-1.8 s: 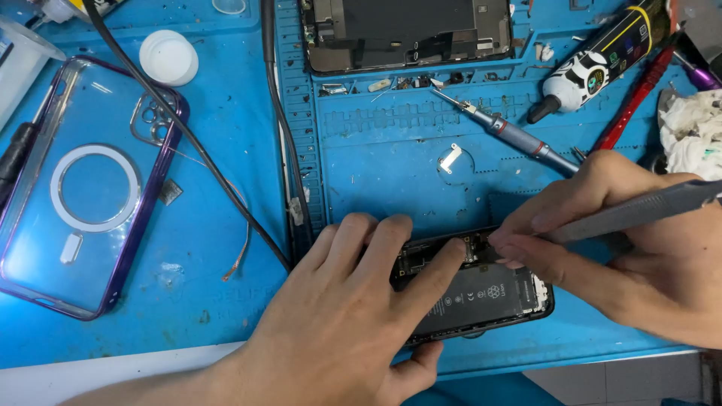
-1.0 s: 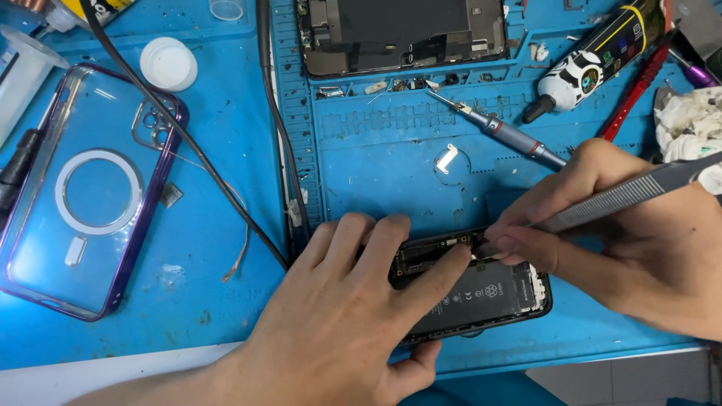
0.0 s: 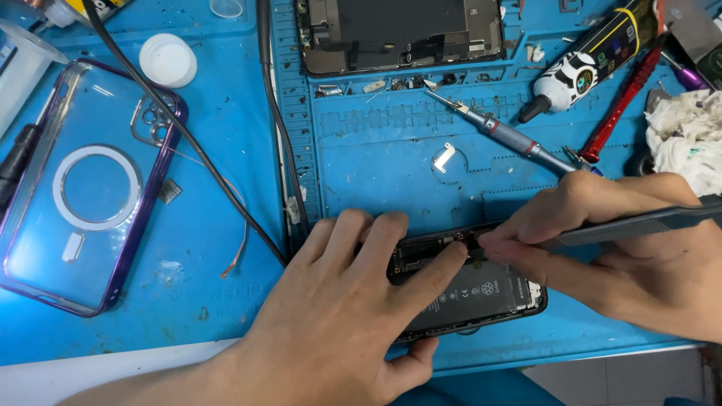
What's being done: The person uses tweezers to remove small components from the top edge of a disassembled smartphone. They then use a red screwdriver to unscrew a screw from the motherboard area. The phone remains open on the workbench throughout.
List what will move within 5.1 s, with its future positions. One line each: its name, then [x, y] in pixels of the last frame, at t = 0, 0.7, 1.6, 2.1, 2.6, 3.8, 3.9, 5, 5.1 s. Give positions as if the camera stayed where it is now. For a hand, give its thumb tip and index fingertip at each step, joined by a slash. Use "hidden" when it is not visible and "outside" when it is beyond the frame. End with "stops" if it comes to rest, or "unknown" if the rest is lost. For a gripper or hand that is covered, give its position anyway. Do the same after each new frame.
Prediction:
metal curved-tip tweezers: [637, 226] [617, 187] [593, 176] [600, 165] [592, 160] [649, 114] [653, 111] [599, 174] [602, 174]
left hand: [434, 347]/[459, 252] [434, 348]/[458, 250] [431, 354]/[454, 254] [433, 349]/[458, 250] [432, 351]/[462, 251] [435, 353]/[460, 241] [436, 355]/[458, 234] [435, 358]/[434, 250] [435, 358]/[435, 250]
right hand: [522, 270]/[517, 238] [506, 244]/[514, 227] [504, 241]/[518, 225] [507, 238]/[520, 222] [499, 227]/[506, 233] [534, 172]/[548, 157] [539, 172]/[544, 160] [497, 229]/[522, 198] [498, 230]/[525, 202]

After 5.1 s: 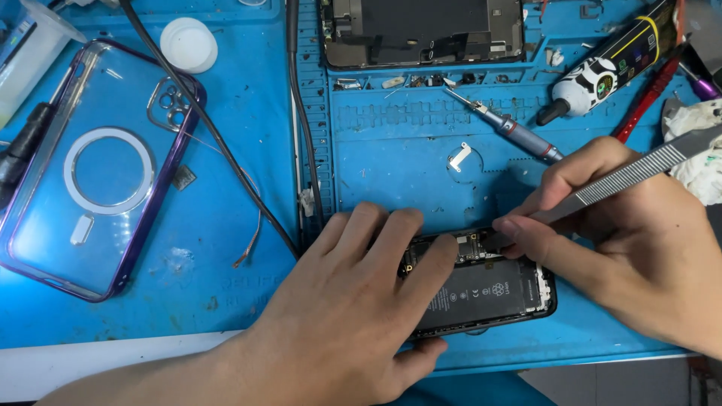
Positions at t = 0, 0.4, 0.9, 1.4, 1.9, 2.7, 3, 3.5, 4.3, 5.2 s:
metal curved-tip tweezers: [620, 179] [628, 165] [640, 178] [572, 222] [558, 227] [556, 248] [555, 247] [559, 242] [561, 226] [551, 212]
left hand: [443, 358]/[448, 249] [441, 358]/[435, 257] [394, 308]/[413, 261] [398, 311]/[389, 273] [391, 296]/[373, 278] [390, 283]/[377, 271] [391, 287]/[391, 262] [389, 282]/[384, 265] [388, 290]/[388, 259] [391, 284]/[389, 269]
right hand: [511, 232]/[540, 205] [509, 225]/[541, 195] [547, 217]/[558, 186] [459, 264]/[449, 248] [450, 260]/[452, 252] [442, 266]/[450, 251] [442, 265]/[450, 252] [446, 266]/[448, 243] [444, 263]/[443, 246] [453, 259]/[468, 221]

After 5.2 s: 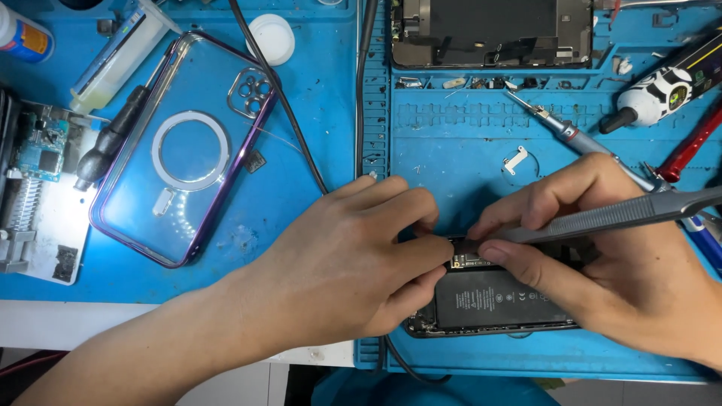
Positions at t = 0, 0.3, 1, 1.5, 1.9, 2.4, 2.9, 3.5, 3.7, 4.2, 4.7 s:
metal curved-tip tweezers: [615, 215] [610, 220] [607, 234] [611, 229] [613, 242] [617, 245] [617, 247] [630, 243] [629, 246] [623, 252] [622, 255]
left hand: [441, 275]/[440, 260] [438, 274]/[433, 259] [437, 273]/[414, 268] [430, 273]/[431, 264] [424, 289]/[445, 257] [429, 281]/[442, 255] [426, 270]/[432, 256] [436, 273]/[436, 257] [438, 269]/[441, 253] [431, 281]/[436, 257] [432, 272]/[436, 259]
right hand: [505, 256]/[525, 219] [504, 259]/[524, 227] [503, 265]/[520, 233] [500, 258]/[531, 226] [507, 266]/[517, 237] [508, 264]/[526, 239] [505, 264]/[528, 242] [507, 264]/[521, 237] [507, 269]/[518, 239] [505, 267]/[516, 241] [503, 269]/[517, 245]

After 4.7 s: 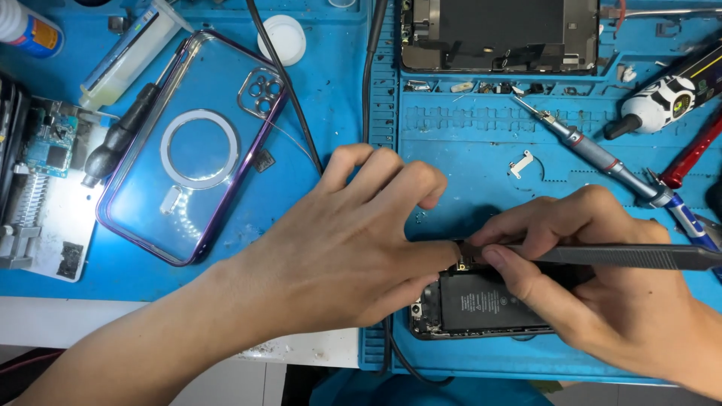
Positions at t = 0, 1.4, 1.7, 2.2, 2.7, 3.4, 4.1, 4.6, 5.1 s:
metal curved-tip tweezers: [626, 256] [614, 217] [621, 225] [624, 239] [635, 213] [625, 239] [620, 250] stops
left hand: [437, 272]/[442, 258] [438, 279]/[434, 260] [437, 280]/[436, 259] [437, 278]/[440, 259] [437, 269]/[460, 262] [444, 285]/[428, 276] [449, 272]/[443, 269] stops
right hand: [508, 269]/[522, 246] [496, 251]/[540, 227] [499, 260]/[512, 227] [489, 267]/[504, 241] [510, 257]/[534, 234] [509, 267]/[513, 241] [498, 270]/[502, 247] [495, 267]/[504, 249] [502, 272]/[511, 258]

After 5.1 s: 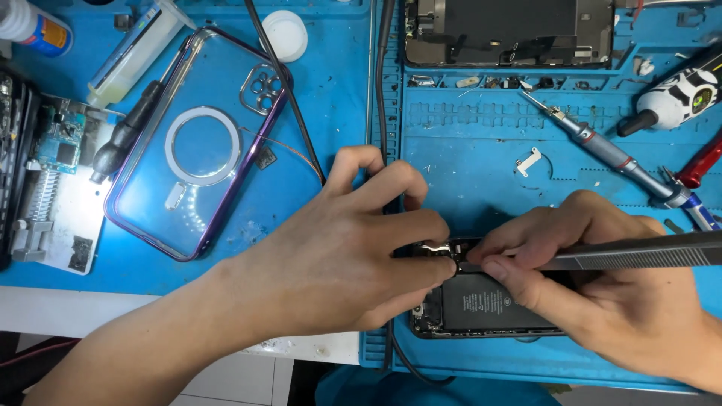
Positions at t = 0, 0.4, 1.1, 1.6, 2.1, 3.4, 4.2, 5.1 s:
metal curved-tip tweezers: [632, 254] [632, 262] [620, 297] [624, 270] [629, 249] [613, 232] hidden [442, 140]
left hand: [444, 276]/[445, 270] [445, 273]/[441, 268] [458, 275]/[439, 267] [445, 271]/[430, 274] [439, 272]/[430, 274] [436, 285]/[429, 277] [426, 294]/[424, 272] [426, 300]/[440, 266]
right hand: [504, 276]/[513, 263] [500, 280]/[504, 263] [493, 286]/[489, 277] [493, 278]/[494, 264] [522, 259]/[528, 243] [511, 261]/[516, 242] unknown

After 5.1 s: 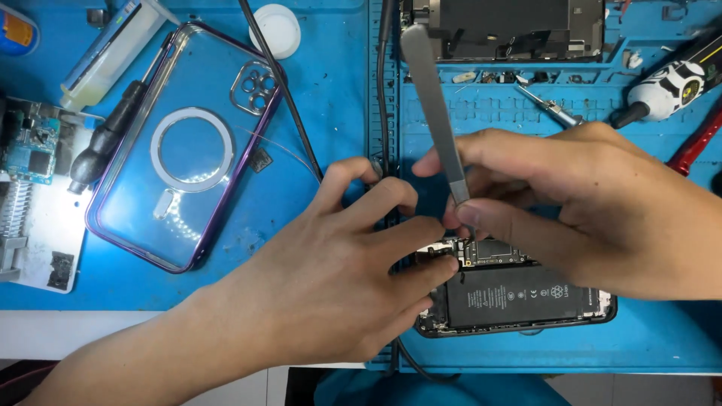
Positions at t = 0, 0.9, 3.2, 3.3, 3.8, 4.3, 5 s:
metal curved-tip tweezers: [442, 135] [424, 162] [692, 15] [633, 101] [612, 222] [608, 242] [599, 257]
left hand: [429, 298]/[443, 264] [428, 309]/[449, 267] [465, 269]/[447, 273] [458, 266]/[452, 270] [452, 271]/[444, 275] stops
right hand: [467, 222]/[411, 157] [457, 228]/[430, 207] outside/[674, 39] [719, 89]/[658, 72] [558, 248]/[545, 219] [546, 269]/[530, 239] [545, 277]/[525, 254]

